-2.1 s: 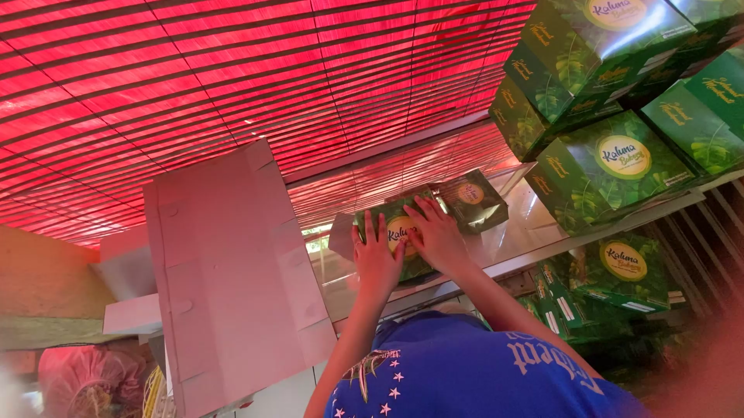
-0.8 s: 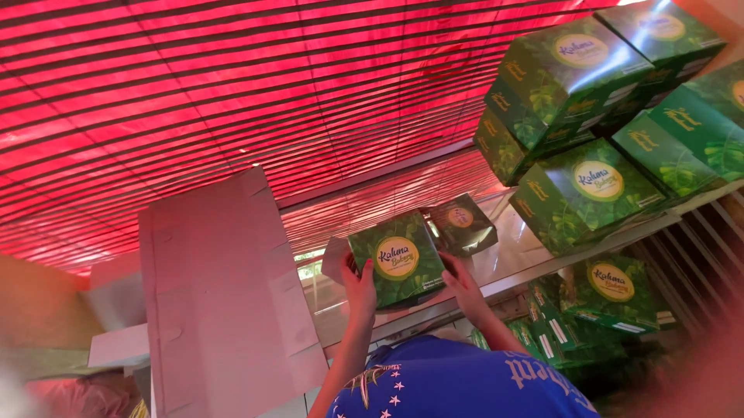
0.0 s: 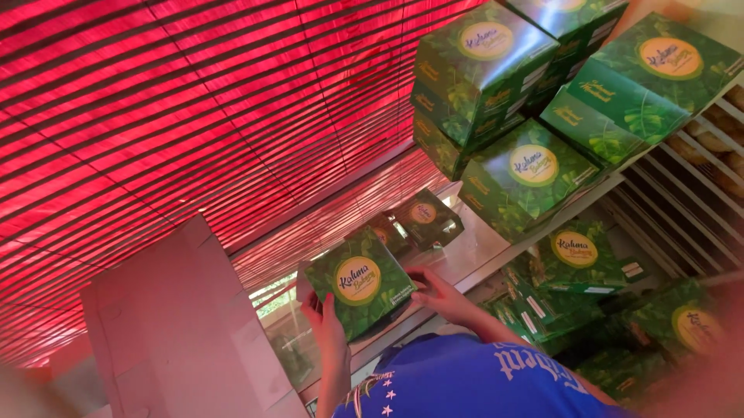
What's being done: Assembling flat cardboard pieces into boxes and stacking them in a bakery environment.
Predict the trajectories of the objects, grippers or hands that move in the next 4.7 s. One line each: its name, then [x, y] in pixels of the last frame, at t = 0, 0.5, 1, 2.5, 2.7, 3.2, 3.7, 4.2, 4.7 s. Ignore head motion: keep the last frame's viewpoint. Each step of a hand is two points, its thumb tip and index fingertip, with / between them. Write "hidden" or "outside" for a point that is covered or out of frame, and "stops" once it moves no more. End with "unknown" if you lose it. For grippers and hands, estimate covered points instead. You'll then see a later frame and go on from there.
assembled green Kaluna Bakery box: [357, 282] [462, 212] [556, 156] [551, 142] stops
cardboard box blank, white inside and green outside: [186, 343] [186, 343] [186, 343] [186, 343] [186, 343] [201, 361] [195, 377] [238, 359] [308, 292]
left hand: [327, 296]/[314, 290] [425, 244]/[396, 208] [567, 237]/[537, 184] [305, 288]/[265, 284] [282, 330]/[239, 333] [275, 342]/[259, 337] [242, 372]/[242, 367] [258, 350]/[262, 339] [409, 351]/[385, 303]
right hand: [414, 296]/[405, 272] [528, 243]/[530, 200] [650, 169]/[628, 165] [636, 177]/[655, 167] [550, 185]/[569, 171] [380, 264]/[379, 243] [377, 285]/[366, 271] [381, 281]/[372, 270] [396, 296]/[395, 290]

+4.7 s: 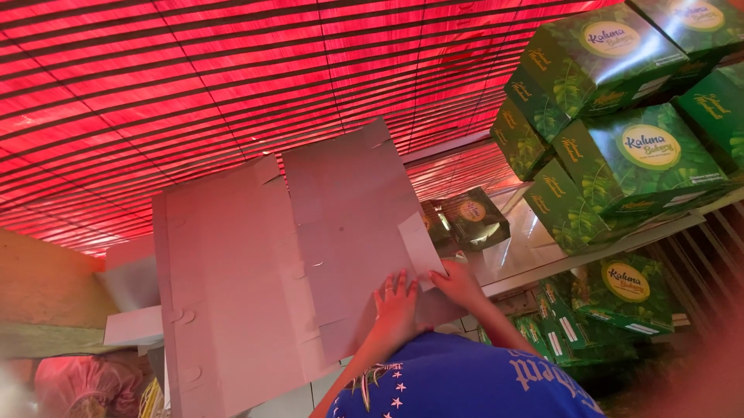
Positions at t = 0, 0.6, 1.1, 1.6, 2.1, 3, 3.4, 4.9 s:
cardboard box blank, white inside and green outside: [360, 238] [360, 225] [357, 225] [362, 229] [367, 232] [364, 230] [362, 228] [395, 208]
left hand: [429, 328]/[416, 277] [425, 299]/[426, 293] [412, 287]/[405, 285] [426, 301]/[417, 292] [425, 301]/[419, 292] [428, 307]/[421, 293] [432, 302]/[417, 289] [382, 286]/[346, 261]
right hand: [429, 273]/[428, 268] [439, 269]/[434, 273] [427, 282]/[422, 286] [427, 283]/[421, 287] [429, 287]/[424, 290] [433, 285]/[431, 289] [433, 285]/[431, 289] [414, 293]/[418, 290]

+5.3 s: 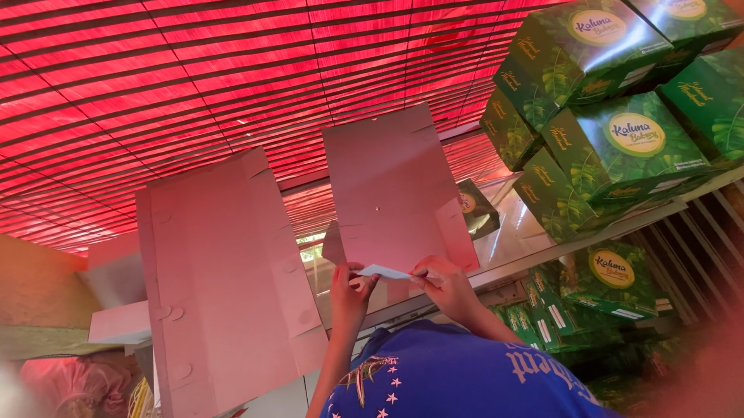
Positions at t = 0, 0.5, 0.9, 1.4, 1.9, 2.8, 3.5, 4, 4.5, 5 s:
cardboard box blank, white inside and green outside: [395, 195] [390, 198] [390, 198] [388, 202] [392, 202] [392, 209] [394, 212] [383, 222] [370, 226] [368, 227]
left hand: [378, 276]/[362, 265] [371, 279]/[364, 277] [369, 279]/[347, 259] [381, 281]/[363, 259] [374, 281]/[361, 263] [382, 289]/[376, 300] [385, 285]/[371, 282] [361, 273]/[340, 258] [355, 271]/[341, 242] [367, 274]/[354, 238]
right hand: [414, 281]/[416, 278] [405, 294]/[405, 290] [402, 295]/[392, 284] [404, 295]/[391, 282] [404, 286]/[396, 276] [392, 294]/[394, 295] [383, 301]/[381, 291] [382, 328]/[374, 321] [381, 310]/[371, 305] [366, 232]/[358, 214]

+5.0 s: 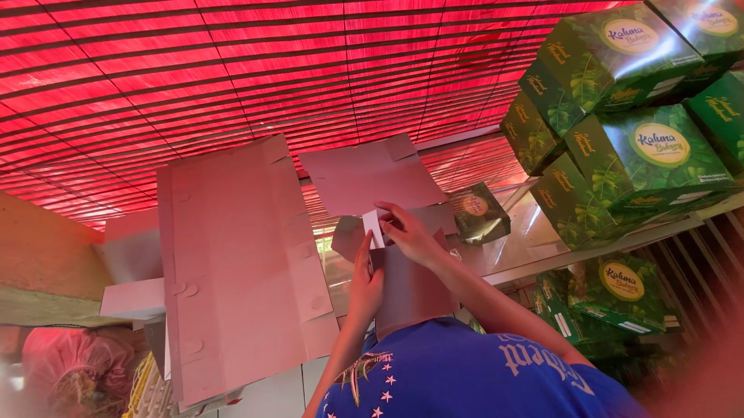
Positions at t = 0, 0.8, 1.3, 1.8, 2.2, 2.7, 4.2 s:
left hand: [379, 268]/[369, 231] [358, 263]/[353, 266] [351, 265]/[357, 268] [354, 263]/[360, 262] [358, 260]/[365, 260] [357, 259]/[361, 261] [369, 257]/[373, 258]
right hand: [381, 226]/[374, 207] [369, 256]/[364, 249] [368, 271]/[361, 255] [369, 273]/[362, 253] [369, 270]/[364, 251] [376, 253]/[367, 248] [378, 251]/[374, 250]

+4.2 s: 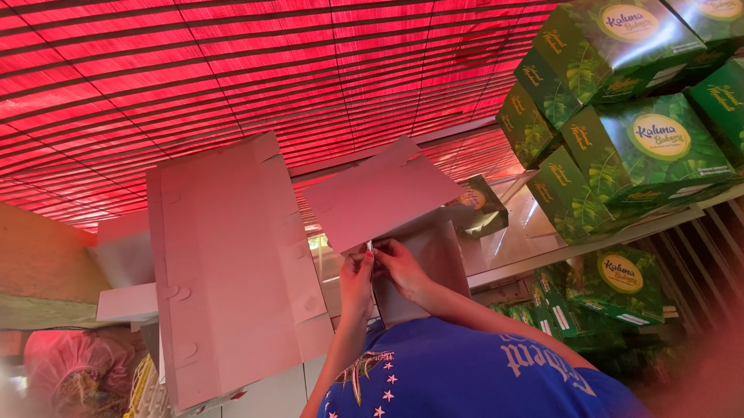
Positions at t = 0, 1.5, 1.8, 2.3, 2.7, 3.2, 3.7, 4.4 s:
cardboard box blank, white inside and green outside: [393, 225] [371, 228] [369, 227] [367, 227] [378, 228] stops
left hand: [366, 254]/[370, 256] [395, 228]/[399, 193] [404, 221]/[414, 196] [381, 217]/[378, 208] [404, 235]/[402, 223] [416, 249]/[414, 238] stops
right hand: [375, 248]/[371, 247] [417, 249]/[417, 237] [415, 256]/[413, 239] [426, 251]/[422, 236] [420, 238]/[423, 234] [425, 236]/[425, 234] [424, 238]/[424, 237] [429, 234]/[428, 234]

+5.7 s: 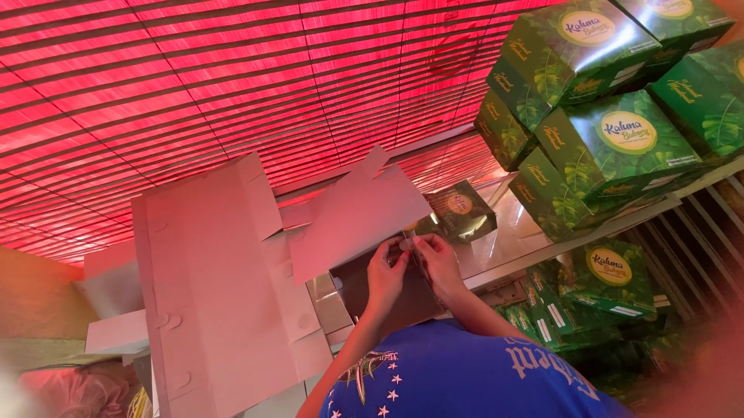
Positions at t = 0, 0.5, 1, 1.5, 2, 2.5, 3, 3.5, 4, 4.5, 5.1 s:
cardboard box blank, white inside and green outside: [370, 244] [368, 244] [368, 244] [367, 245] [367, 227] [377, 244] [374, 250] [368, 246] [365, 248] [357, 259] [363, 250]
left hand: [406, 252]/[401, 238] [403, 253]/[398, 241] [426, 271]/[416, 264] [436, 288]/[420, 260] [435, 289]/[419, 261] [429, 273]/[425, 251] [420, 273]/[396, 240] [381, 253]/[378, 249] [409, 260]/[405, 258] [402, 258]/[401, 251] [401, 257]/[403, 245]
right hand: [419, 238]/[416, 239] [409, 247]/[407, 245] [421, 242]/[412, 241] [430, 199]/[417, 202] [426, 197]/[423, 191] [437, 214]/[438, 205] [419, 251]/[421, 237] [420, 246]/[421, 239] [416, 249]/[420, 245] [419, 258]/[427, 252] [404, 268]/[417, 258]

